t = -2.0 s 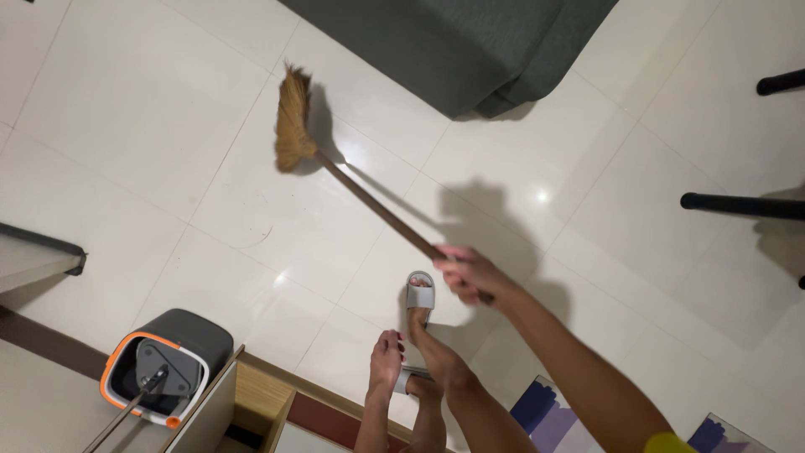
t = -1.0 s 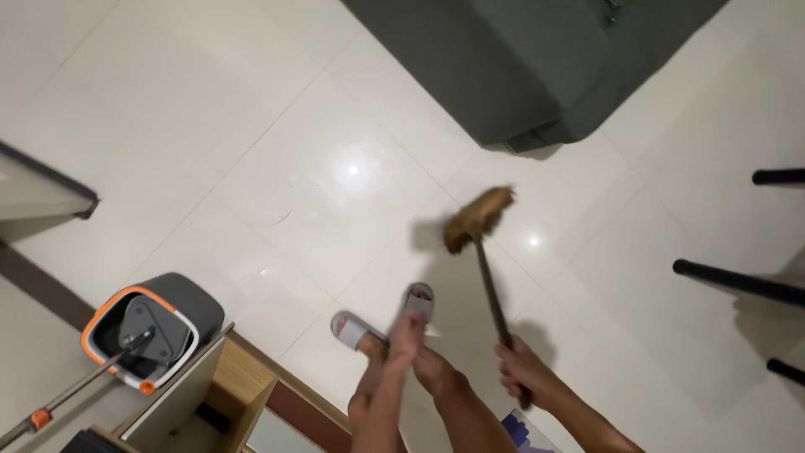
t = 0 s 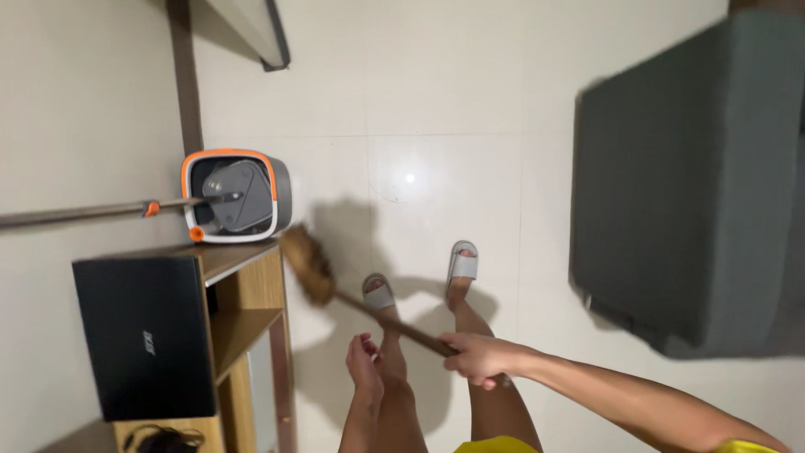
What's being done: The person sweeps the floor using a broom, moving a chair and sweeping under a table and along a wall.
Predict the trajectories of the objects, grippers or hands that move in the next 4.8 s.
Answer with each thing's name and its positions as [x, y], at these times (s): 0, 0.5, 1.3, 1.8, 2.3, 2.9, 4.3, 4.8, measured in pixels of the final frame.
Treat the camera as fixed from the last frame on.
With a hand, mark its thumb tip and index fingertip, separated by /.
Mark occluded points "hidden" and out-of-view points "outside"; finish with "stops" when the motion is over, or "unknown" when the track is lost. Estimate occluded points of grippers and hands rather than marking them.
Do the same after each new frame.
straw broom with wooden handle: [358, 306] [430, 246] [406, 325] [422, 323] [436, 163] outside [420, 214] [379, 42]
left hand: [357, 337]/[368, 336] [422, 346]/[430, 342] [429, 412]/[438, 399] [430, 404]/[438, 391] [441, 381]/[453, 370] [459, 374]/[463, 368] [388, 284]/[395, 288] [164, 75]/[173, 80]
right hand: [449, 366]/[436, 349] [522, 248]/[512, 240] [523, 337]/[507, 315] [499, 308]/[489, 297] [522, 208]/[521, 188] [430, 414]/[422, 405] [511, 206]/[495, 194] [438, 92]/[438, 78]

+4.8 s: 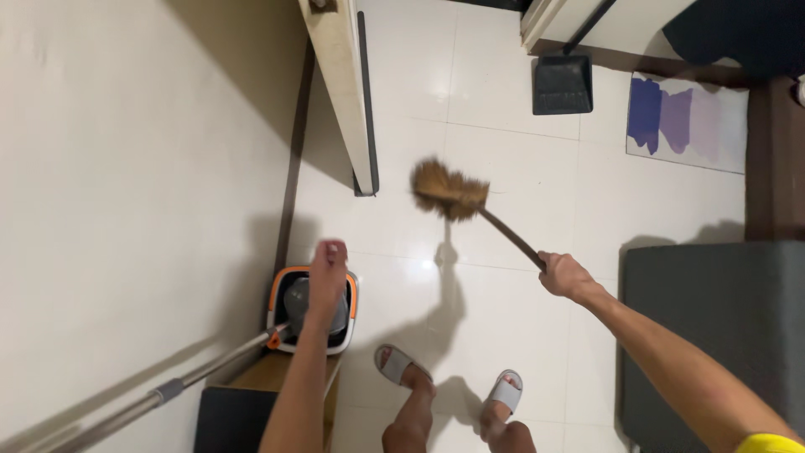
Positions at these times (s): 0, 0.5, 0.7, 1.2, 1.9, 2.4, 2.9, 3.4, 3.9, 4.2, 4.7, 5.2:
straw broom with wooden handle: [493, 220] [459, 253] [441, 288] [341, 223] [323, 46] [336, 113] [338, 186] [388, 207] [464, 217] [362, 230] [475, 265] [517, 254]
cream panelled door with metal knob: [341, 82] [341, 82] [341, 82] [404, 28] [455, 38] stops
left hand: [342, 247]/[344, 248] [401, 141]/[390, 85] [357, 108]/[300, 72] [399, 107]/[351, 51] [262, 117]/[262, 118] [285, 150]/[284, 155] [281, 231]/[282, 233] [304, 258]/[303, 255] [326, 277]/[324, 272] [345, 288]/[339, 284] [365, 289]/[344, 283] [445, 289]/[444, 298]
right hand: [545, 272]/[541, 257] [523, 348]/[525, 339] [522, 390]/[521, 375] [427, 328]/[432, 312] [352, 99]/[357, 86] [385, 170]/[380, 147] [423, 229]/[415, 219] [453, 242]/[447, 245] [527, 295]/[533, 282] [445, 297]/[437, 286] [541, 318]/[536, 315] [571, 351]/[579, 344]

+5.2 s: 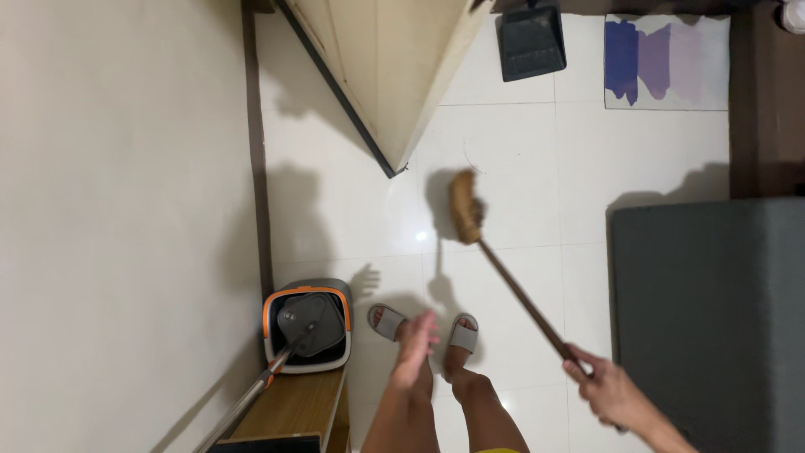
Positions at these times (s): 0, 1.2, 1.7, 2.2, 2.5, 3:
straw broom with wooden handle: [498, 267] [271, 69] [263, 46] [318, 121] [373, 182] [485, 238]
left hand: [430, 313]/[432, 316] [279, 155]/[271, 157] [292, 219]/[289, 221] [312, 225]/[307, 224] [344, 241]/[342, 239] [459, 184]/[465, 166]
right hand: [561, 367]/[569, 353] [306, 113]/[312, 127] [310, 102]/[311, 115] [366, 172]/[382, 197] [421, 230]/[438, 259] [551, 285]/[547, 268]

